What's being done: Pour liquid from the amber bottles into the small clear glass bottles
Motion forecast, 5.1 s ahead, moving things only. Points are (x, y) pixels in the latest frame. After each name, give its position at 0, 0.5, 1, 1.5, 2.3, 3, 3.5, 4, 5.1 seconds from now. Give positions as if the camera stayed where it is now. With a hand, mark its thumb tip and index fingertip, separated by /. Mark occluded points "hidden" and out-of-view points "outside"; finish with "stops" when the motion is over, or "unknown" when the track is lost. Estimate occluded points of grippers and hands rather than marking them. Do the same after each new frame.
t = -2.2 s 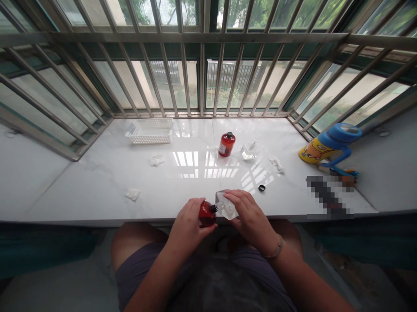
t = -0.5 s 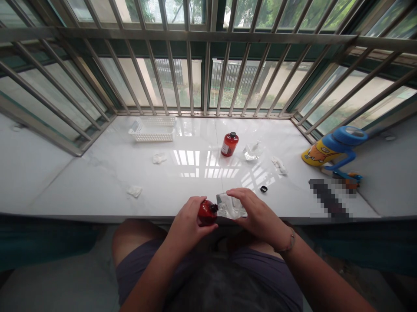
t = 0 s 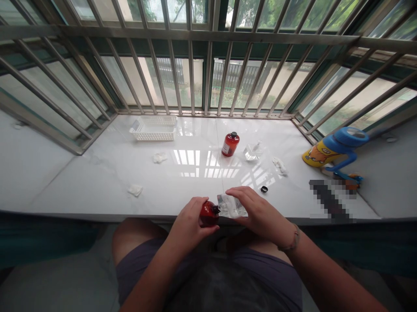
amber bottle with black neck: (208, 213) (209, 213) (210, 209) (213, 192) (216, 176) stops
square clear glass bottle: (231, 206) (232, 205) (234, 202) (237, 186) (237, 167) stops
left hand: (214, 227)/(211, 201) (215, 227)/(211, 200) (217, 222)/(212, 196) (222, 204)/(215, 181) (222, 185)/(216, 166) stops
right hand: (241, 213)/(225, 195) (243, 212)/(224, 193) (245, 209)/(225, 190) (238, 194)/(230, 174) (236, 176)/(232, 157) (236, 177)/(230, 159) (237, 175)/(230, 158) (239, 174)/(230, 157) (240, 172)/(228, 156)

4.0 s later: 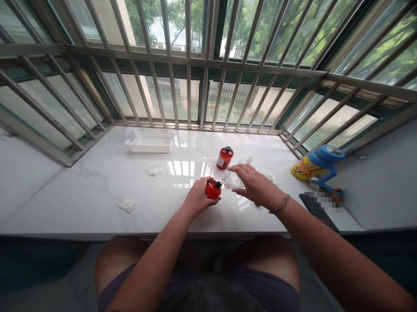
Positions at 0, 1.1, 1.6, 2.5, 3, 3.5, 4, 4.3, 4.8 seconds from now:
right hand: (234, 188)/(226, 172) (236, 187)/(224, 171) (238, 186)/(224, 172) (238, 185)/(224, 172) (238, 185)/(224, 172) (238, 184)/(223, 173) (238, 183)/(222, 173) (239, 182)/(222, 173) (238, 180)/(222, 173)

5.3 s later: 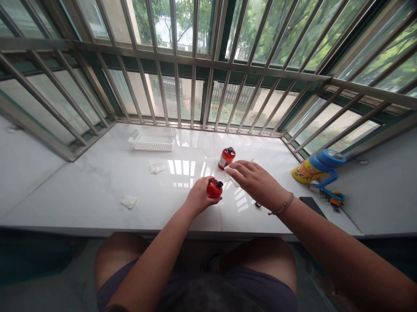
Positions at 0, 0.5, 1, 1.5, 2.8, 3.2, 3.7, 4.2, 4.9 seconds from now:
amber bottle with black neck: (214, 188) (214, 188) (214, 189) (214, 188) (213, 188) (212, 188) (212, 188) (203, 188) (183, 173)
square clear glass bottle: (232, 175) (230, 174) (229, 172) (227, 170) (226, 167) (225, 169) (229, 178) (245, 179) (248, 181)
left hand: (220, 199)/(215, 180) (220, 199)/(215, 180) (220, 199)/(215, 180) (220, 199)/(214, 180) (220, 199)/(214, 180) (220, 199)/(213, 180) (219, 199)/(213, 180) (212, 196)/(204, 179) (193, 173)/(180, 162)
right hand: (238, 179)/(225, 173) (238, 178)/(224, 174) (238, 178)/(224, 175) (235, 177)/(223, 175) (235, 176)/(220, 173) (231, 179)/(216, 176) (232, 183)/(220, 175) (239, 184)/(245, 168) (248, 186)/(255, 176)

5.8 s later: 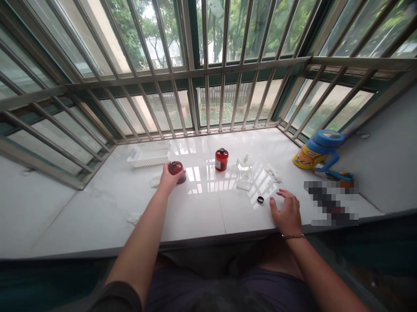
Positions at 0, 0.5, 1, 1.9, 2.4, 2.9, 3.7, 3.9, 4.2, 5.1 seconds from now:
amber bottle with black neck: (177, 172) (205, 169) (195, 188) (137, 193) (125, 191) stops
crumpled white tissue: (155, 182) (155, 182) (155, 182) (155, 182) (155, 182) (155, 182) (192, 188) (181, 182) (178, 176) (196, 173)
left hand: (185, 171)/(173, 163) (213, 171)/(202, 161) (205, 190)/(192, 178) (145, 189)/(129, 183) (131, 210)/(123, 211) (153, 199)/(155, 195) (191, 198)/(194, 191) (183, 191)/(184, 185) (182, 183)/(183, 178) (199, 181)/(199, 176)

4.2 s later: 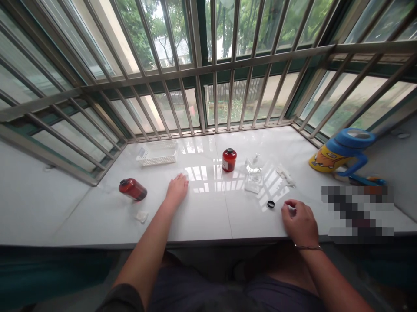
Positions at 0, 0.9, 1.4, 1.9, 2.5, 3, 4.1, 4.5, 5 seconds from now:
crumpled white tissue: (184, 176) (203, 173) (180, 169) (212, 182) (176, 195) (183, 200) (210, 202) (221, 199) (237, 200)
left hand: (188, 183)/(189, 177) (205, 181)/(205, 176) (192, 174)/(189, 168) (211, 190)/(214, 183) (175, 206)/(179, 202) (181, 200)/(182, 198) (206, 203)/(211, 199) (217, 201)/(222, 197) (233, 201)/(238, 199)

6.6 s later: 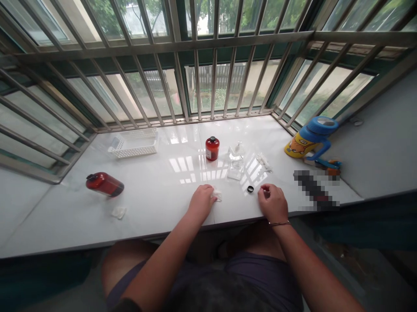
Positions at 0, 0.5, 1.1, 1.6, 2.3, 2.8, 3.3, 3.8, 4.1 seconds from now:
crumpled white tissue: (217, 196) (214, 177) (183, 191) (183, 193) (191, 180) (221, 177) (208, 193) (219, 190) (207, 185)
left hand: (215, 198)/(216, 193) (224, 182)/(217, 181) (180, 194)/(178, 191) (178, 193)/(178, 195) (186, 182)/(188, 185) (216, 186)/(222, 179) (204, 202)/(207, 194) (219, 199)/(219, 191) (204, 192)/(206, 186)

